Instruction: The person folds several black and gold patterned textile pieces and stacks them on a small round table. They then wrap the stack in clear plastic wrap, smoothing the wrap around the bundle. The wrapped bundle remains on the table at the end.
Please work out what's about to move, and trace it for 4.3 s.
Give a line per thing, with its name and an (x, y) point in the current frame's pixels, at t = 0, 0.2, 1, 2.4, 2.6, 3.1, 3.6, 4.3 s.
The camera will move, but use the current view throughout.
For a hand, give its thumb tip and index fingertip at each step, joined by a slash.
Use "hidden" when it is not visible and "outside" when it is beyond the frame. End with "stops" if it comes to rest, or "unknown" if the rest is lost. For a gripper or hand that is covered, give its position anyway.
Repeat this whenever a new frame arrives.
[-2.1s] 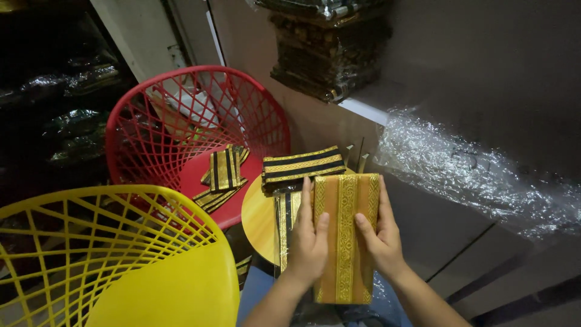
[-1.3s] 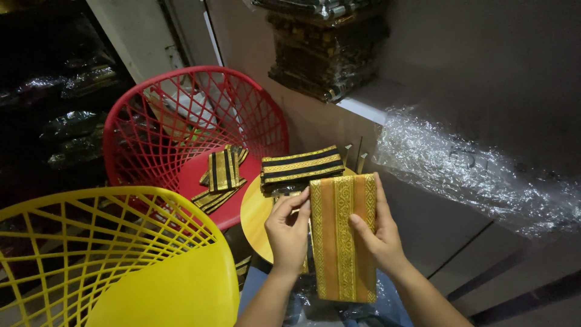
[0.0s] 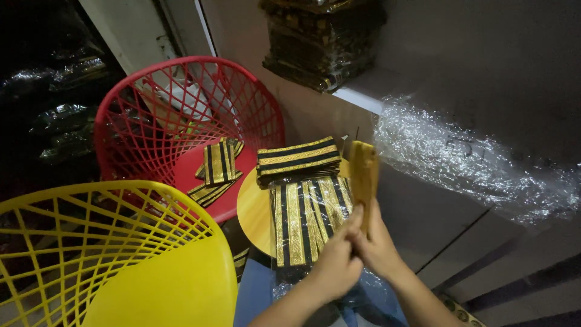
orange and gold folded textile: (364, 195) (367, 208) (390, 223) (380, 292) (360, 279) (345, 229) (334, 216) (335, 213)
clear plastic bag: (313, 234) (313, 234) (316, 235) (324, 226) (326, 230) (325, 237) (325, 235) (322, 233)
left hand: (357, 253)/(357, 209) (358, 241)/(358, 205) (349, 272)/(350, 239) (348, 243)/(353, 238) (360, 271)/(366, 268) (361, 279)/(360, 277) (362, 294)/(369, 283) (356, 301)/(365, 287)
right hand: (349, 222)/(367, 188) (380, 208)/(379, 191) (399, 217)/(403, 196) (382, 270)/(375, 262) (373, 268)/(361, 249) (363, 257)/(369, 238) (357, 233)/(354, 213) (335, 281)/(337, 241)

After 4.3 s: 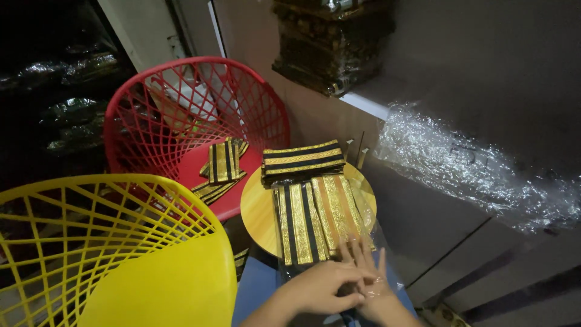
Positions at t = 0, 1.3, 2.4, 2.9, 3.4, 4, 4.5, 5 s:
orange and gold folded textile: (340, 215) (353, 212) stops
black textile with orange stripe and gold edges: (302, 158) (302, 158) (305, 155) (308, 163) (321, 177) (340, 192) (334, 192) (350, 164)
left hand: (359, 303)/(369, 290) (320, 212)/(308, 189) (274, 171)/(251, 161) (280, 177)/(272, 170) (298, 198)/(299, 186) (329, 199)/(308, 174) (314, 187)/(305, 175) (349, 214)/(344, 186)
right hand: (336, 283)/(340, 243) (322, 210)/(323, 188) (343, 161)/(353, 152) (341, 161)/(343, 162) (342, 171)/(343, 170) (354, 166)/(352, 154) (351, 176)/(367, 148) (354, 181)/(352, 173)

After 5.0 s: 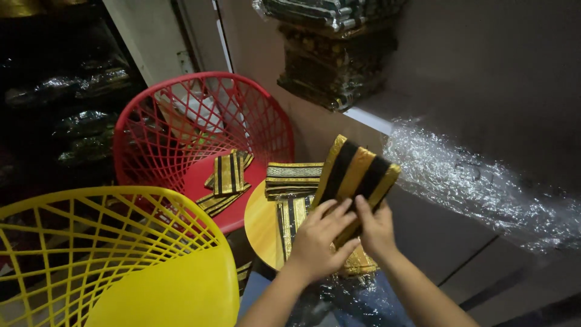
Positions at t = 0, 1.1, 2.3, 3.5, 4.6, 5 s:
black textile with orange stripe and gold edges: (350, 189) (363, 195) (370, 249) (366, 309) (344, 243) (344, 238)
clear plastic bag: (331, 277) (331, 277) (321, 256) (328, 237) (335, 253) (334, 252)
left hand: (351, 238)/(346, 209) (357, 265)/(354, 220) (348, 283)/(348, 257) (326, 247)/(331, 243) (354, 322)/(375, 281) (370, 315)/(383, 289)
right hand: (357, 202)/(355, 194) (365, 207)/(360, 201) (377, 231)/(371, 216) (369, 287)/(354, 262) (337, 280)/(340, 253) (345, 296)/(337, 266)

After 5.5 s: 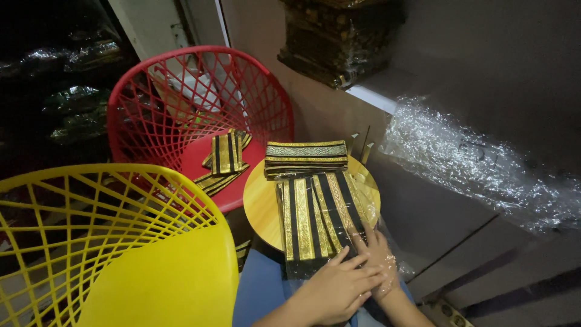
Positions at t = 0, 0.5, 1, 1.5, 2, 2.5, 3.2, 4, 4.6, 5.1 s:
grey diamond-patterned textile with gold edges: (306, 150) (306, 150) (306, 150) (306, 150) (306, 150) (306, 150) (300, 144) (302, 135) (363, 167) (374, 164)
left hand: (366, 298)/(384, 278) (367, 305)/(383, 293) (356, 260)/(362, 219) (324, 211)/(314, 188) (322, 219)/(314, 194) (309, 208)/(293, 186) (275, 157)/(265, 159) (302, 143)/(280, 122) (347, 224)/(340, 200) (363, 243)/(360, 185)
right hand: (352, 257)/(349, 225) (336, 251)/(359, 225) outside/(364, 319) (325, 207)/(329, 185) (323, 215)/(329, 191) (320, 206)/(325, 186) (320, 168)/(319, 152) (324, 161)/(317, 142) (373, 168)/(377, 157) (364, 199)/(358, 191)

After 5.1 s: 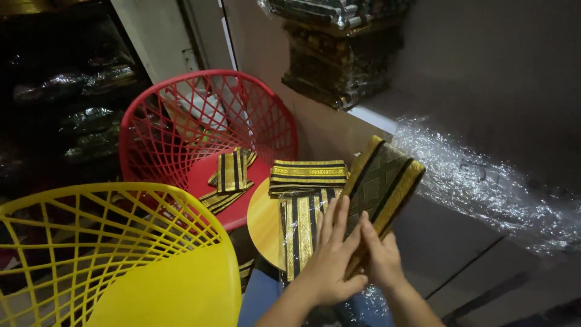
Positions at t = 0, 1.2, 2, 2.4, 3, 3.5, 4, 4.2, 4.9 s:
grey diamond-patterned textile with gold edges: (374, 197) (366, 225) (344, 251) (382, 240) (401, 276) (375, 290) (322, 248) (312, 236) (309, 231)
clear plastic bag: (309, 245) (309, 245) (309, 245) (309, 245) (326, 243) (324, 233) (327, 241) (326, 242) (331, 251)
left hand: (367, 273)/(363, 213) (360, 263)/(345, 245) (330, 205)/(318, 188) (364, 296)/(358, 277) (336, 273)/(337, 268) (335, 243)/(338, 238) (351, 279)/(355, 269) (348, 278)/(352, 267) (307, 210)/(295, 194)
right hand: (368, 224)/(363, 215) (379, 215)/(378, 202) (356, 241)/(355, 230) (393, 225)/(393, 217) (398, 258)/(383, 263) (382, 279)/(368, 276) (337, 247)/(339, 239) (336, 247)/(339, 225) (311, 283)/(305, 259)

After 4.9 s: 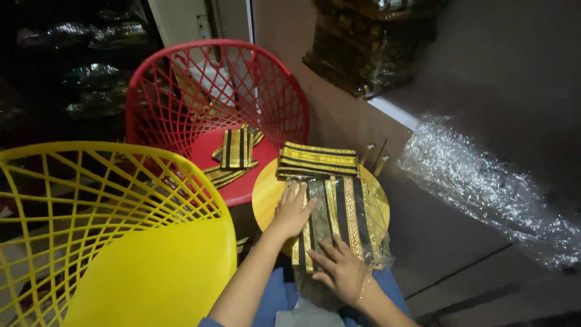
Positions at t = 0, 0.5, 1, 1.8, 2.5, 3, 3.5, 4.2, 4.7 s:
gold textile with two black stripes: (319, 159) (319, 159) (319, 159) (319, 159) (319, 159) (322, 163) (324, 167) (329, 184) (335, 209)
left hand: (316, 201)/(304, 183) (327, 222)/(316, 201) (341, 248)/(338, 216) (335, 220)/(326, 195) (334, 221)/(323, 196) (298, 170)/(280, 156) (295, 163)/(294, 167) (319, 184)/(314, 178) (327, 202)/(306, 180)
right hand: (314, 275)/(311, 249) (324, 280)/(329, 240) unknown

